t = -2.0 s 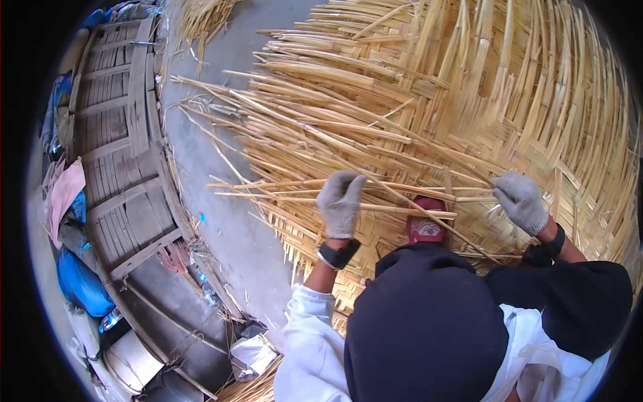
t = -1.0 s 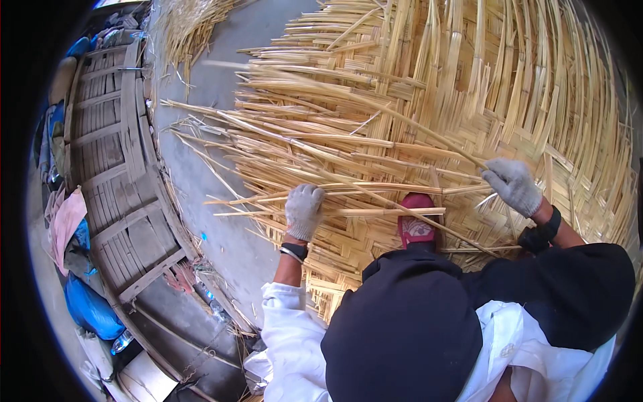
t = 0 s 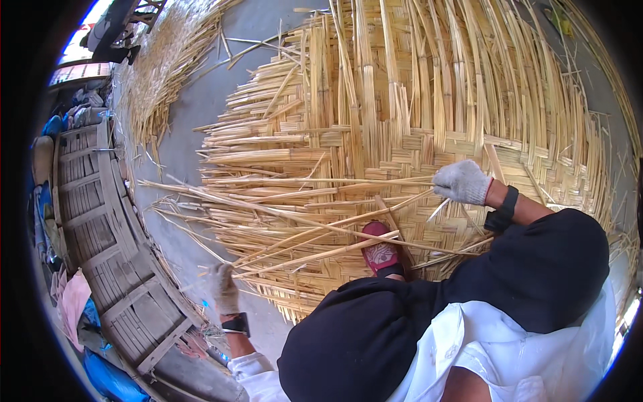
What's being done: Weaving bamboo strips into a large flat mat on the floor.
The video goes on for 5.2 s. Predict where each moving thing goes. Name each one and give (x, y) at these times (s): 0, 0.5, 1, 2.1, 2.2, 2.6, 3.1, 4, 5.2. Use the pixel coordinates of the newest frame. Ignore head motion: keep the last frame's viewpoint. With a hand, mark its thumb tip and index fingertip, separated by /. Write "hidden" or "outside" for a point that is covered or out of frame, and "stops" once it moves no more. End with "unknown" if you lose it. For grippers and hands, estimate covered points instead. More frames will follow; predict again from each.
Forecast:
flat split bamboo strip: (206, 269) (134, 207) (326, 158) (310, 175) (306, 156) (317, 169) (331, 142) (317, 165) (320, 178)
left hand: (229, 274)/(230, 269) (240, 217)/(241, 212) (367, 154)/(368, 148) (391, 163)/(390, 165) (390, 162)/(390, 165) (396, 165)/(394, 170) (401, 170)/(398, 170) (387, 164)/(384, 160) (386, 166)/(395, 160)
right hand: (437, 191)/(444, 187) (416, 195)/(410, 172) (419, 166)/(420, 164) (416, 176)/(423, 173) (417, 176)/(424, 173) (416, 173)/(420, 171) (416, 178)/(418, 186) (405, 179)/(413, 178) (407, 184)/(414, 178)

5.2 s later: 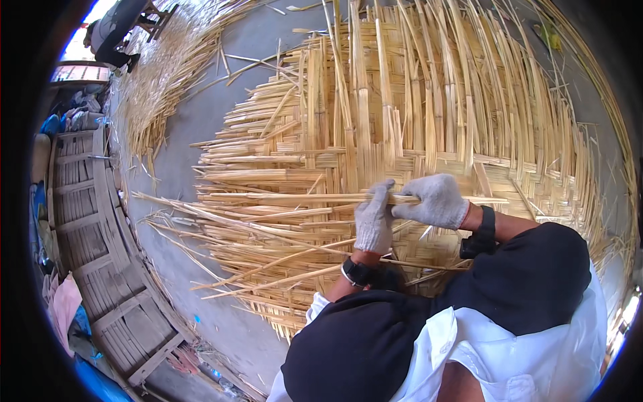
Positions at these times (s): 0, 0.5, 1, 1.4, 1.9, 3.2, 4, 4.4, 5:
flat split bamboo strip: (316, 198) (308, 196) (317, 140) hidden hidden hidden (351, 143) (348, 169) (324, 199)
thin pointed bamboo strip: hidden hidden hidden (457, 66) (449, 66) (449, 79) (341, 81) (340, 107) (314, 193)
left hand: (380, 187)/(388, 181) (307, 182)/(312, 175) (317, 145)/(317, 135) (357, 113)/(351, 109) (366, 112)/(362, 111) (365, 70)/(358, 73) (465, 211)/(461, 214) (384, 170)/(384, 162) (380, 181)/(383, 185)
right hand: (400, 204)/(406, 198) (430, 202)/(433, 198) (454, 157)/(444, 148) (457, 131)/(449, 124) (452, 128)/(444, 122) (453, 136)/(447, 131) (416, 153)/(417, 163) (424, 173)/(422, 176) (422, 188)/(419, 184)

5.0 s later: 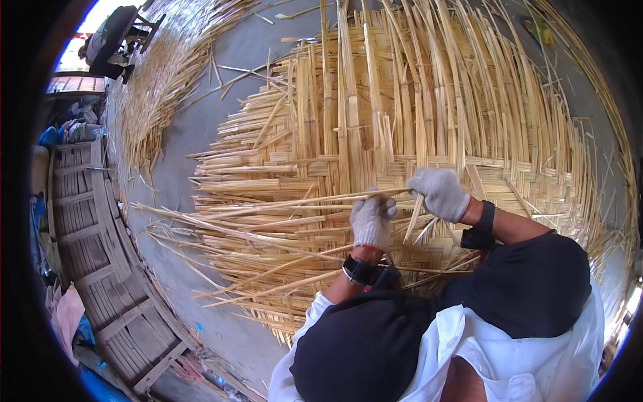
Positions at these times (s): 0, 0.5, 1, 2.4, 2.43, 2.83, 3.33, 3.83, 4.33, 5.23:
flat split bamboo strip: (316, 207) hidden hidden (299, 142) (299, 143) (283, 131) (296, 160) (282, 163) (260, 179) (268, 159)
thin pointed bamboo strip: (306, 202) (446, 69) (433, 71) hidden hidden hidden hidden hidden hidden hidden
left hand: (372, 188)/(375, 191) (355, 123)/(344, 119) (377, 132)/(383, 118) (327, 138)/(323, 129) (324, 139)/(321, 132) (320, 129)/(318, 123) (310, 156)/(307, 148) (316, 154)/(316, 148) (304, 177)/(310, 173) (319, 143)/(315, 140)
right hand: (414, 193)/(411, 189) (453, 118)/(450, 128) (436, 117)/(429, 120) (411, 142)/(418, 141) (412, 143)/(418, 143) (403, 142)/(409, 140) (400, 158)/(406, 156) (412, 116)/(405, 118) (329, 166)/(330, 158) (325, 151)/(335, 151)

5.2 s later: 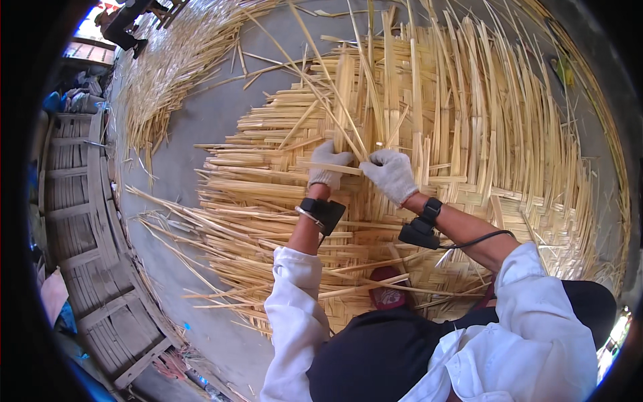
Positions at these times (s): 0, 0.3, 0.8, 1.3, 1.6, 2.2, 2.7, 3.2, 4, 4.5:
flat split bamboo strip: (296, 164) (319, 171) (291, 151) (278, 167) (301, 169) (306, 169) hidden hidden hidden hidden
left hand: (352, 155)/(347, 150) (347, 156)/(348, 151) (341, 161)/(344, 149) (320, 166)/(320, 160) (314, 167)/(313, 162) (354, 181)/(351, 165) (369, 188)/(367, 173) (429, 201)/(434, 185) (449, 180)/(445, 180) (378, 164)/(381, 153)
right hand: (363, 165)/(371, 166) (367, 158)/(375, 167) (354, 165)/(359, 166) (363, 176)/(360, 173) (416, 161)/(415, 153) (435, 180)/(437, 180) (462, 162)/(460, 163) (463, 164)/(465, 162) (476, 161)/(473, 156) (471, 161)/(470, 156)

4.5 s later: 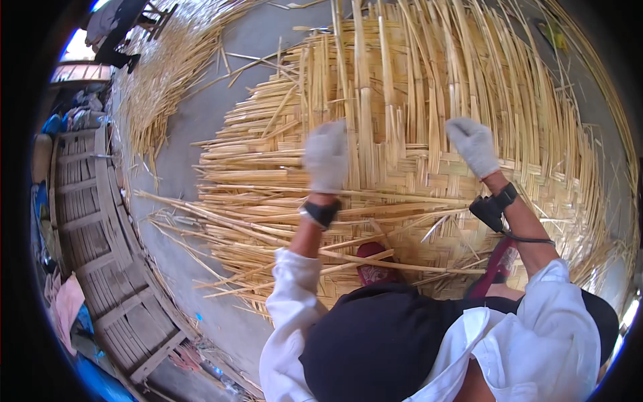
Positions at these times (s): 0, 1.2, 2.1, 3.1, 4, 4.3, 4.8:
left hand: (351, 141)/(353, 129) (306, 136)/(306, 132) (315, 135)/(317, 130) (321, 135)/(324, 130) (320, 134)/(323, 131) (320, 135)/(322, 129) (305, 143)/(304, 142)
right hand: (450, 129)/(450, 124) (413, 129)/(414, 127) (411, 126)/(408, 124) (414, 126)/(410, 123) (403, 125)/(399, 124) (402, 126)/(403, 121) (408, 144)/(413, 143)

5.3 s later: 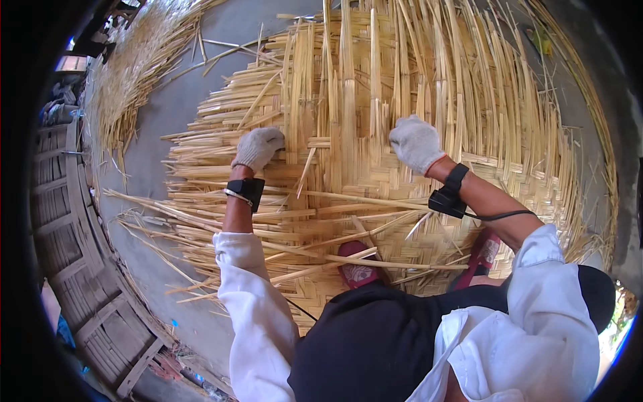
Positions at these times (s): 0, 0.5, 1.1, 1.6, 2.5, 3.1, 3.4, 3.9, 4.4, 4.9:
long narrow bamboo strip: (327, 196) (327, 196) (327, 196) (292, 203) (339, 133) (404, 136) (392, 137) (509, 166) (546, 257) (554, 264)
left hand: (282, 141)/(281, 140) (260, 139)/(257, 127) (327, 230)/(320, 217) (322, 232)/(321, 224) (314, 155)/(322, 148) (412, 193)/(412, 195) (428, 197)/(427, 194) (407, 173)/(404, 175) (369, 193)/(371, 183) (406, 132)/(411, 126)
right hand: (396, 140)/(399, 141) (400, 150)/(405, 148) (401, 209)/(399, 202) (364, 234)/(362, 225) (439, 152)/(445, 153) (505, 146)/(509, 157) (509, 146)/(513, 155) (579, 143)/(580, 142) (568, 278)/(569, 281) (558, 279)/(556, 281)

